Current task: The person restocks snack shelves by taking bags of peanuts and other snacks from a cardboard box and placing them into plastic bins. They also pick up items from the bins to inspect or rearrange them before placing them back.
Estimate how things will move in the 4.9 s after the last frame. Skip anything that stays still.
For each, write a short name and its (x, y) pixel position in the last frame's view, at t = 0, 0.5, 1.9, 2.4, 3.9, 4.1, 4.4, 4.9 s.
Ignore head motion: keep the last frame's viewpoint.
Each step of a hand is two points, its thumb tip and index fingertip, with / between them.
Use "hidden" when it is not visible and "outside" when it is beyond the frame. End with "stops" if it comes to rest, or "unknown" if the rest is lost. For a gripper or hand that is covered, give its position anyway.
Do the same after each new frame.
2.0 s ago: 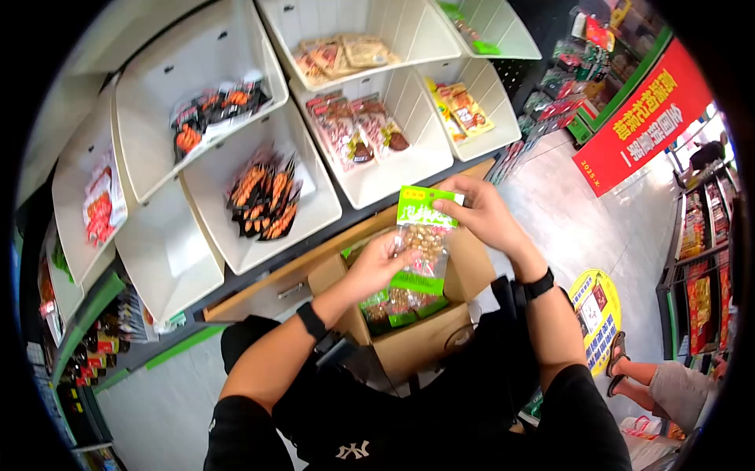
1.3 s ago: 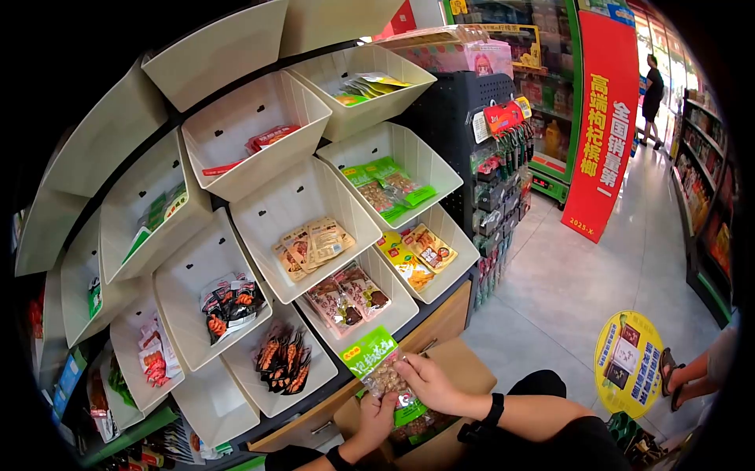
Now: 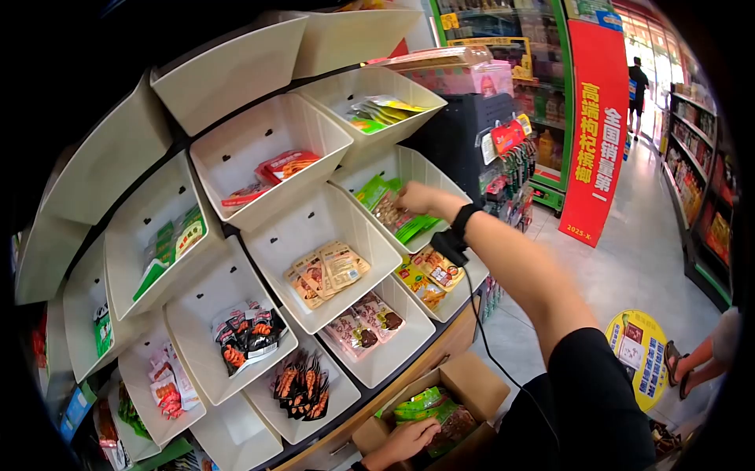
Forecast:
green and clear peanut bag: (393, 210) (391, 205) hidden hidden (431, 219) (431, 219) (431, 219) hidden
green and clear peanut bag: hidden hidden (430, 421) (436, 408) (347, 242) (350, 261) (393, 250) (420, 186)
left hand: (438, 428)/(437, 432) (444, 434)/(440, 433) (422, 423)/(416, 407) (412, 394)/(409, 392) (319, 189)/(337, 192) (326, 213)/(345, 212) (373, 218)/(379, 218) (406, 173)/(400, 168)
right hand: (391, 207)/(396, 209) (397, 228)/(391, 210) (437, 403)/(436, 400) (445, 405)/(435, 384) outside outside outside (472, 246)/(465, 233)

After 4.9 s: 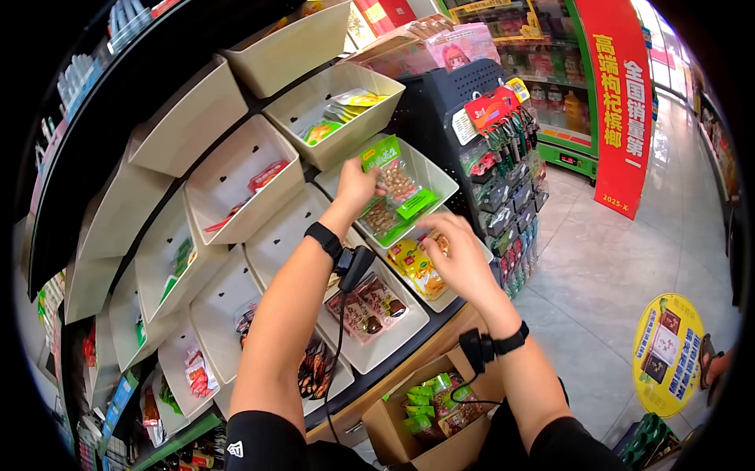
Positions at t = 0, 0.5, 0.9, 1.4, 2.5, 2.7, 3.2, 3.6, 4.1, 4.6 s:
green and clear peanut bag: (398, 179) (408, 188) (408, 195) (405, 189) stops
green and clear peanut bag: hidden hidden hidden hidden (435, 398) (418, 404) (351, 373) (348, 369) (347, 365) (408, 273)
left hand: (379, 168)/(376, 163) (406, 186)/(381, 161) (421, 207)/(400, 176) (409, 233)/(405, 220) (431, 394)/(431, 390) (405, 389)/(401, 385) (336, 375)/(330, 359) (341, 383)/(337, 355) (362, 395)/(330, 351) (422, 314)/(407, 236)
right hand: (432, 243)/(425, 229) (447, 248)/(442, 249) (451, 251)/(446, 252) (443, 256)/(439, 257) (448, 374)/(441, 366) (430, 386)/(419, 370) (374, 396)/(365, 386) (371, 391)/(362, 379) (368, 390)/(359, 382) (424, 278)/(427, 287)

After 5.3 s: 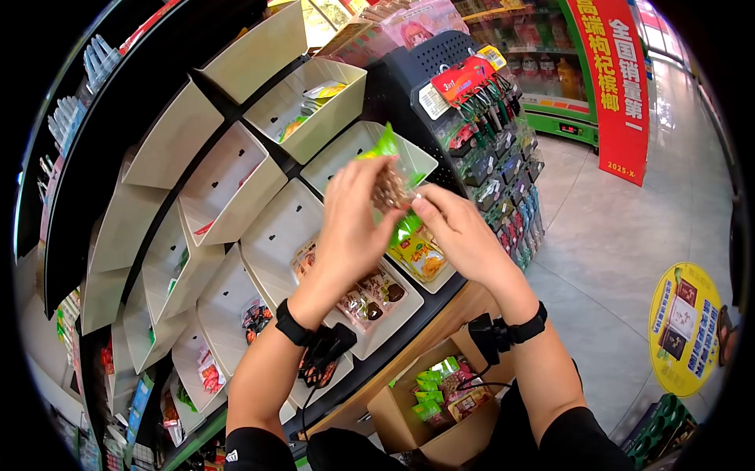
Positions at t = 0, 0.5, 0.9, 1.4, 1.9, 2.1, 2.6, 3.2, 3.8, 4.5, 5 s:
green and clear peanut bag: (394, 186) (366, 194) (365, 197) (363, 203) stops
green and clear peanut bag: hidden hidden hidden hidden hidden (430, 400) (424, 405) (363, 374) (319, 292) (393, 207) (362, 170)
green and clear peanut bag: hidden hidden hidden hidden hidden hidden hidden (457, 374) (467, 399) stops
left hand: (397, 207)/(389, 159) (370, 187)/(359, 167) (378, 207)/(357, 187) (346, 235)/(341, 224) (419, 402)/(418, 393) (418, 405)/(421, 399) (417, 398)/(421, 391) (345, 349)/(343, 359) (263, 242)/(277, 254) (367, 193)/(376, 194) (348, 162)/(350, 164)
right hand: (423, 200)/(423, 204) (457, 207)/(455, 210) (453, 215)/(449, 216) (427, 234)/(430, 236) (403, 338)/(405, 338) (396, 342)/(398, 340) (397, 344)/(399, 341) (424, 369)/(433, 367) (331, 303)/(327, 301) (426, 208)/(406, 209) (452, 189)/(438, 199)

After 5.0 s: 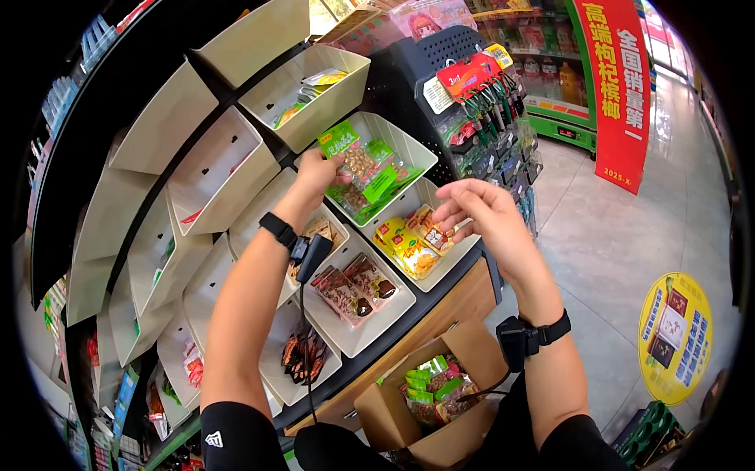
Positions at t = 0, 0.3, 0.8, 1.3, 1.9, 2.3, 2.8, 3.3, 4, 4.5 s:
green and clear peanut bag: (359, 162) (380, 160) (390, 165) stops
green and clear peanut bag: hidden hidden hidden hidden hidden (411, 389) (389, 392) (348, 357) (341, 356) (332, 356)
left hand: (345, 153)/(347, 155) (367, 151)/(367, 152) (396, 184)/(376, 156) (397, 165)/(377, 147) (408, 387)/(402, 389) (383, 395)/(381, 394) (383, 397)/(387, 376) (343, 373)/(351, 372) (337, 369)/(338, 353) (334, 371)/(332, 357)
right hand: (456, 187)/(440, 196) (459, 190)/(448, 199) (466, 193)/(455, 201) (454, 203)/(445, 212) (397, 342)/(399, 349) (425, 396)/(432, 389) (392, 381)/(398, 381) (360, 347)/(358, 350) (355, 363)/(364, 365) (339, 368)/(346, 364)

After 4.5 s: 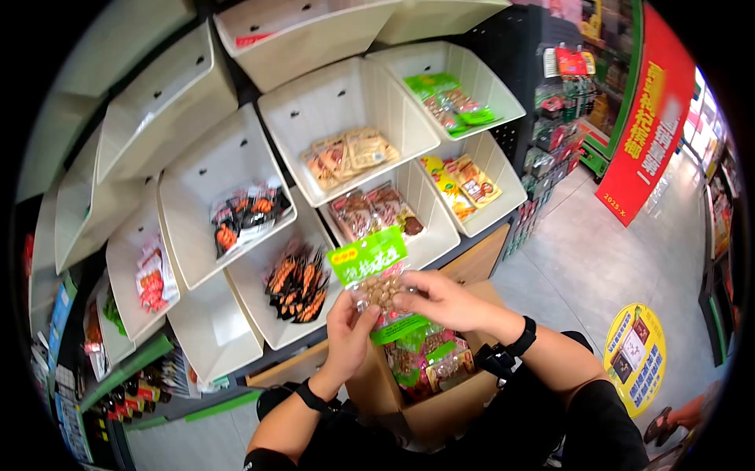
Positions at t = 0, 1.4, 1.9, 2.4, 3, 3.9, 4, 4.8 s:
green and clear peanut bag: (381, 286) (460, 99) (437, 109) stops
left hand: (377, 308)/(375, 288) (471, 108)/(462, 59) (456, 130)/(448, 93) (496, 98)/(469, 80) (574, 30)/(537, 20) (341, 460)/(346, 464) (340, 462)/(345, 467) (376, 441)/(369, 451)
right hand: (395, 302)/(397, 299) (574, 138)/(560, 137) (564, 141)/(553, 144) (507, 224)/(489, 222) outside outside/(351, 469) outside (406, 376)/(406, 372)

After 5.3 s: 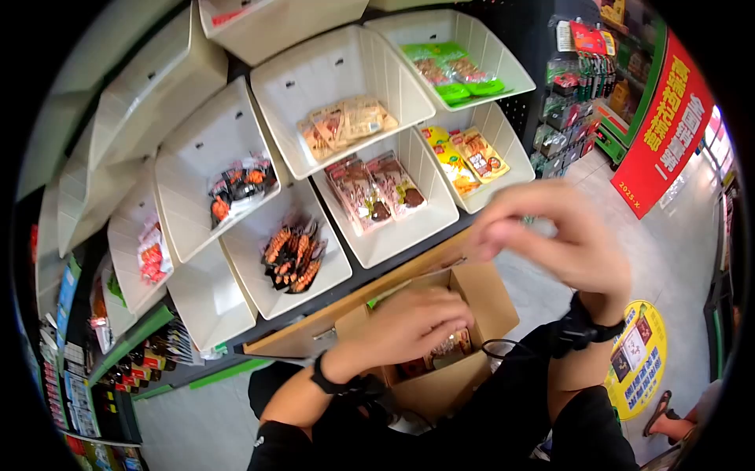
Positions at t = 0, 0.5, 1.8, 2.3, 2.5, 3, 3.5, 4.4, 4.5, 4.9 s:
green and clear peanut bag: hidden (312, 290) (312, 290) (373, 316) (383, 320) (397, 325) (385, 326) (390, 222) stops
left hand: (460, 333)/(460, 330) (235, 415)/(218, 390) outside/(295, 464) (265, 364)/(205, 242) (287, 307)/(230, 215) (307, 255)/(296, 232) (317, 246)/(318, 227) (381, 231)/(389, 211) (372, 226)/(388, 214) (363, 228)/(382, 223)
right hand: (503, 237)/(486, 242) (537, 403)/(513, 411) outside (315, 349)/(273, 300) (332, 337)/(287, 311) (408, 314)/(417, 307) (397, 322)/(403, 319) (417, 197)/(406, 214) stops

